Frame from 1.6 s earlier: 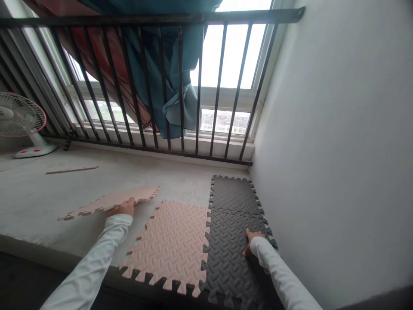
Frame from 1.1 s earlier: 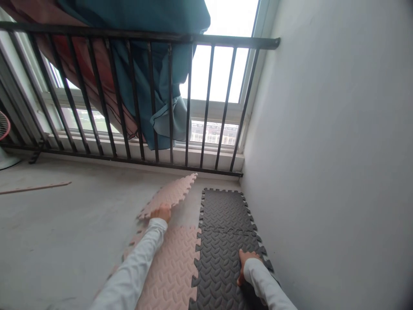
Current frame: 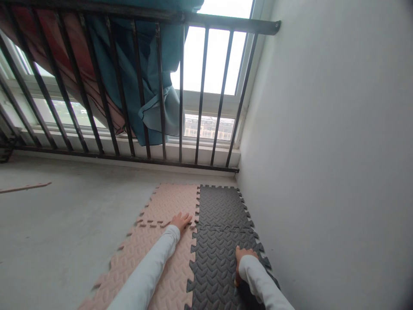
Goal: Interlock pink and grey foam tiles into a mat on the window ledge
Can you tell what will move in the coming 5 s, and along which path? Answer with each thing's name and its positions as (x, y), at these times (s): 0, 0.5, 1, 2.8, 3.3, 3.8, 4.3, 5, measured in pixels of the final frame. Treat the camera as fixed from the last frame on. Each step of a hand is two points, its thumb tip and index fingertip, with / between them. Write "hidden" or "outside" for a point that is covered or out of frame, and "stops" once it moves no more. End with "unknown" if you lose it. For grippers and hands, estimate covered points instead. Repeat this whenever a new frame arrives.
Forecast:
left hand: (183, 225)/(193, 217) (186, 227)/(193, 218) (191, 230)/(191, 220) (156, 222)/(157, 222) (158, 231)/(153, 221) (160, 251)/(151, 229) (161, 255)/(152, 231) (160, 256)/(152, 232)

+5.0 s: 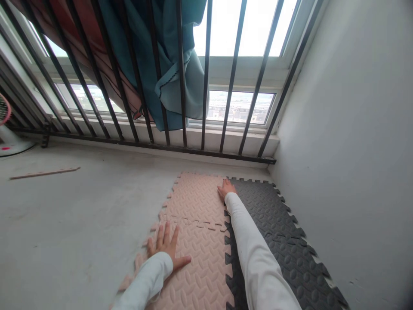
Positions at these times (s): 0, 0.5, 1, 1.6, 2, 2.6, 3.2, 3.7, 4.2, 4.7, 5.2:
left hand: (187, 258)/(176, 228) (188, 259)/(177, 227) (189, 251)/(177, 227) outside outside outside outside unknown
right hand: (219, 186)/(224, 180) (218, 189)/(225, 183) (219, 247)/(224, 228) outside unknown

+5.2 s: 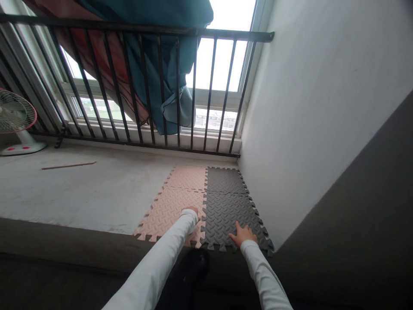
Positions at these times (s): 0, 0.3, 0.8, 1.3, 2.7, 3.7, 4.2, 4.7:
left hand: (201, 220)/(197, 214) (206, 200)/(202, 193) (203, 196)/(202, 192) (197, 197)/(197, 192) (213, 195)/(210, 192) (234, 197)/(231, 189) (228, 201)/(222, 194) (203, 227)/(200, 222)
right hand: (230, 235)/(237, 223) (239, 238)/(245, 225) (239, 240)/(245, 225) (238, 240)/(245, 225) (238, 241)/(245, 226) (238, 242)/(245, 226) (238, 241)/(245, 226) (239, 243)/(244, 230)

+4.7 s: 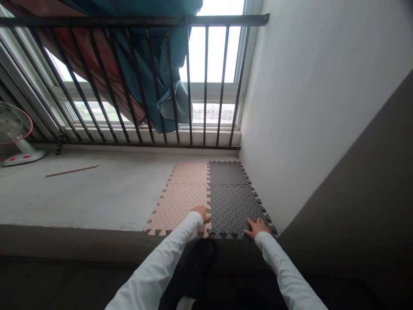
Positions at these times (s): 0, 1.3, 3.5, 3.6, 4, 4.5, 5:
pink foam tile: (190, 173) (190, 173) (162, 228) (163, 228) (166, 233) (170, 240) hidden
pink foam tile: (180, 208) (180, 207) hidden hidden hidden (126, 221) (165, 227)
left hand: (210, 219)/(206, 214) (204, 213)/(204, 213) unknown
right hand: (245, 230)/(249, 218) (236, 234)/(246, 218) (178, 248)/(181, 257) (178, 250)/(182, 257) unknown

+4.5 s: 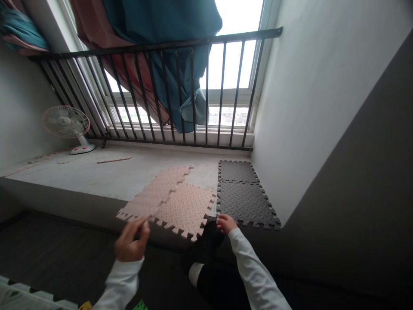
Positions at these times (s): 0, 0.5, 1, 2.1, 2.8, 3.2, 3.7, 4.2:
pink foam tile: (157, 194) (181, 207) (181, 208) (182, 206) (182, 207) (178, 203) (163, 196) (160, 193)
left hand: (156, 226)/(159, 219) (190, 238)/(193, 235) (194, 241)/(197, 238) (201, 235)/(199, 224) (201, 233)/(194, 222) (192, 228)/(186, 217) (178, 213)/(172, 207) (180, 205)/(175, 203)
right hand: (217, 219)/(217, 216) (252, 223)/(253, 216) (251, 230)/(252, 220) (250, 231)/(250, 221) (249, 232)/(249, 223) stops

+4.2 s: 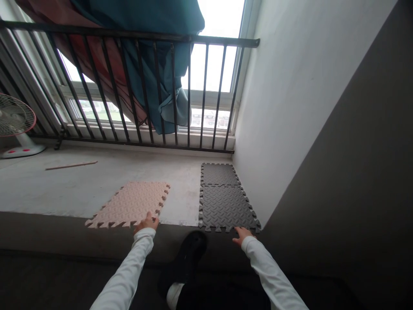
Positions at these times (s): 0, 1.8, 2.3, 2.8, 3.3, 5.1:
grey foam tile: (219, 175) (219, 175) (219, 175) (219, 175) (219, 175) (213, 165)
left hand: (156, 217)/(150, 214) (175, 222)/(183, 213) unknown
right hand: (234, 240)/(234, 229) (233, 242)/(233, 230) (233, 242)/(233, 230) (236, 234)/(237, 225) (235, 224)/(241, 214) (234, 225)/(242, 215)

